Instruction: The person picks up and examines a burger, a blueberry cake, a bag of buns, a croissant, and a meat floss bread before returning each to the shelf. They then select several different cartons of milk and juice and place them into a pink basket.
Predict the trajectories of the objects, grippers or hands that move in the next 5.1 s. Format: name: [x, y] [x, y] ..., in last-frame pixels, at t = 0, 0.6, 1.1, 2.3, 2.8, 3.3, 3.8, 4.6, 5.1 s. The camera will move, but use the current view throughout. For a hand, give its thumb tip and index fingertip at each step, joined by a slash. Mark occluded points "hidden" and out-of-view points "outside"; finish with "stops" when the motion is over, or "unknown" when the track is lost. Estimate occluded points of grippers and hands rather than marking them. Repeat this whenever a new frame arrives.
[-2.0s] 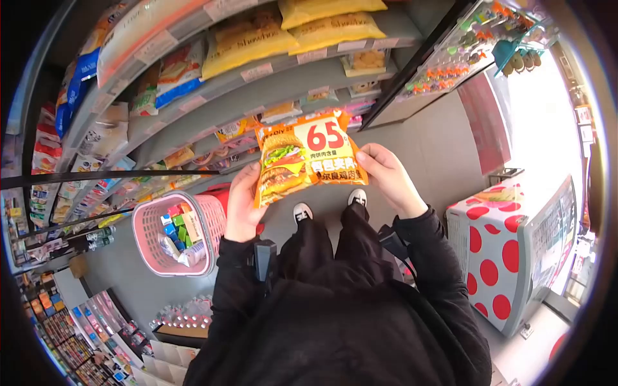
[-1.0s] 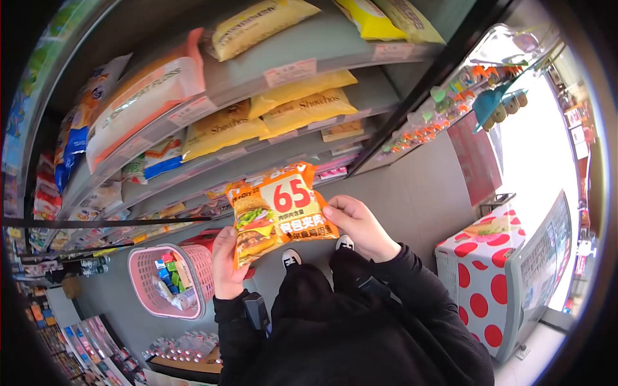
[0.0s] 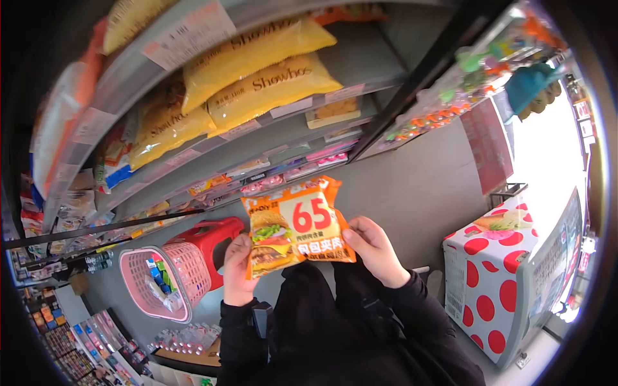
orange burger packet: [295, 228] [292, 224] [279, 229] [225, 244] [229, 244] [197, 242] [184, 245] [147, 252] [190, 251]
left hand: [245, 242]/[251, 243] [258, 237]/[264, 237] [254, 238]/[254, 240] [203, 253]/[205, 256] [208, 255]/[211, 259] [174, 255]/[178, 257] [159, 258]/[162, 260] [148, 254]/[151, 255] [161, 262]/[164, 262]
right hand: [344, 233]/[343, 235] [322, 225]/[323, 228] [312, 227]/[310, 230] [256, 241]/[254, 243] [261, 239]/[259, 240] [233, 239]/[229, 236] [220, 253]/[218, 242] unknown

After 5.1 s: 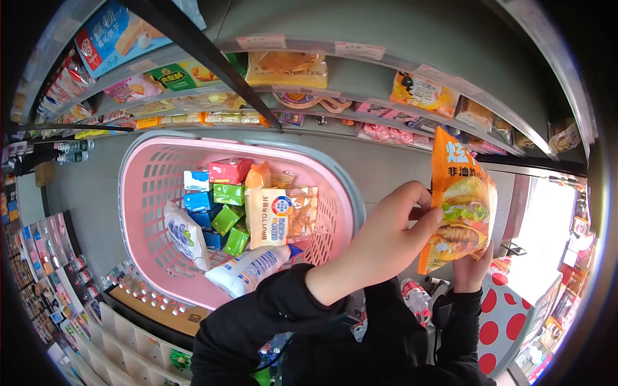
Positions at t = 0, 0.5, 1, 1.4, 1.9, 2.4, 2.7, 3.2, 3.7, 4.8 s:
orange burger packet: [464, 203] [485, 204] [415, 178] [400, 171] [403, 172] [407, 175] [413, 175] [436, 184] [459, 196] [506, 210]
left hand: [441, 213]/[432, 213] [469, 212]/[466, 215] [392, 188]/[392, 188] [377, 184]/[376, 183] [381, 186]/[381, 183] [384, 185]/[382, 183] [390, 180]/[389, 180] [415, 188]/[415, 188] [432, 199]/[435, 198] [496, 209]/[493, 209]
right hand: [487, 235]/[477, 215] [508, 223]/[503, 216] [444, 190]/[439, 185] [429, 180]/[424, 175] [434, 178]/[428, 176] [436, 182]/[430, 176] [443, 181]/[440, 182] [461, 197]/[455, 197] [480, 214]/[476, 215] [515, 231]/[513, 233]

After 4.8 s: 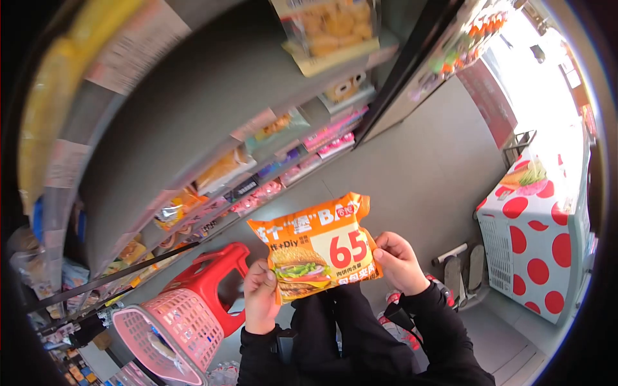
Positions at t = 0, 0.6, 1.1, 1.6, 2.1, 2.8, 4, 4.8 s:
orange burger packet: [315, 249] [297, 236] [304, 233] [287, 246] [266, 263] [234, 279] [194, 293] [145, 312]
left hand: [270, 272]/[275, 270] [253, 260]/[259, 258] [260, 256]/[265, 254] [247, 270]/[253, 269] [225, 290]/[232, 288] [194, 311]/[200, 309] [166, 325]/[171, 321] [127, 337]/[132, 333]
right hand: [376, 252]/[377, 254] [360, 234]/[358, 239] [365, 231]/[363, 234] [350, 242]/[344, 240] [334, 254]/[330, 253] [297, 276]/[291, 259] [245, 288]/[236, 277] [179, 309]/[178, 289]

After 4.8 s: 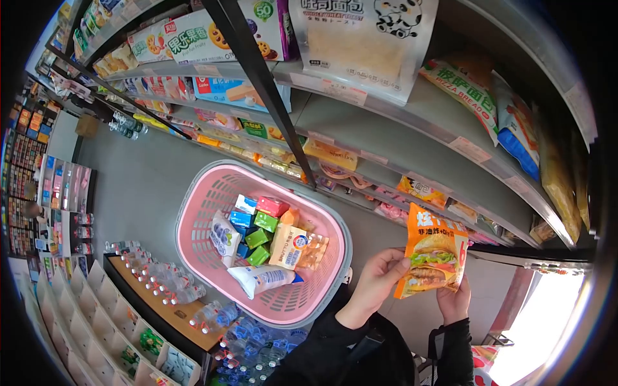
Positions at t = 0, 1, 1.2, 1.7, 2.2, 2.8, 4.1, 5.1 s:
orange burger packet: [435, 253] [437, 259] [444, 263] [463, 272] [487, 282] [503, 288] [577, 280] hidden
left hand: [406, 260]/[410, 260] [409, 264]/[412, 264] [415, 267]/[418, 265] [436, 274]/[438, 273] [464, 283]/[464, 285] [488, 285]/[487, 286] [575, 273]/[572, 272] unknown
right hand: [460, 271]/[452, 257] [468, 275]/[463, 272] [474, 277]/[471, 278] [485, 290]/[482, 289] [502, 301]/[499, 301] [510, 309]/[507, 309] unknown

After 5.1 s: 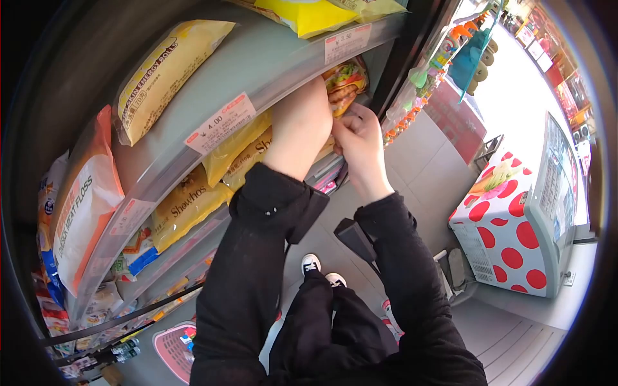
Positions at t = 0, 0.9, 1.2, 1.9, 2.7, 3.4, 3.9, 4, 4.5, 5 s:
orange burger packet: [344, 85] [324, 103] stops
white blueberry cake packet: [197, 362] [197, 362] [197, 362] [193, 362] [191, 373] [232, 360] [223, 364] [217, 362] [200, 369] [207, 369]
left hand: [325, 84]/[316, 80] [255, 329]/[247, 321] [219, 374]/[214, 370] [200, 372]/[198, 370] outside/[182, 381] [211, 376]/[211, 373] [203, 379]/[203, 375] [200, 379]/[200, 375] [188, 383]/[189, 383] [192, 381]/[193, 381]
right hand: [329, 122]/[347, 108] [295, 301]/[286, 287] [234, 359]/[226, 351] [193, 360]/[196, 355] [174, 365]/[174, 361] [262, 358]/[264, 358] [248, 366]/[249, 364] [244, 365]/[240, 359] [220, 370]/[219, 366] [227, 373]/[225, 369]

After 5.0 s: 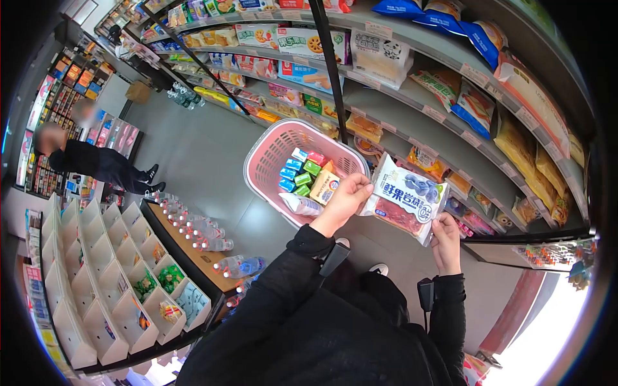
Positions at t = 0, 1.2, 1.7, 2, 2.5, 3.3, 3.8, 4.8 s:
white blueberry cake packet: [407, 199] [409, 202] [412, 201] [414, 201] [413, 202] [403, 193] [379, 163] [388, 164]
left hand: [372, 185]/[370, 186] [375, 188]/[373, 190] [378, 187]/[377, 189] [378, 188]/[377, 187] [377, 186]/[376, 187] [362, 183]/[364, 179] [342, 153]/[342, 150] [361, 160]/[361, 158]
right hand: [435, 222]/[436, 218] [438, 224]/[438, 222] [441, 224]/[441, 223] [441, 225]/[442, 222] [440, 226]/[441, 224] [427, 216]/[428, 215] [410, 190]/[408, 189] [405, 184]/[404, 183]

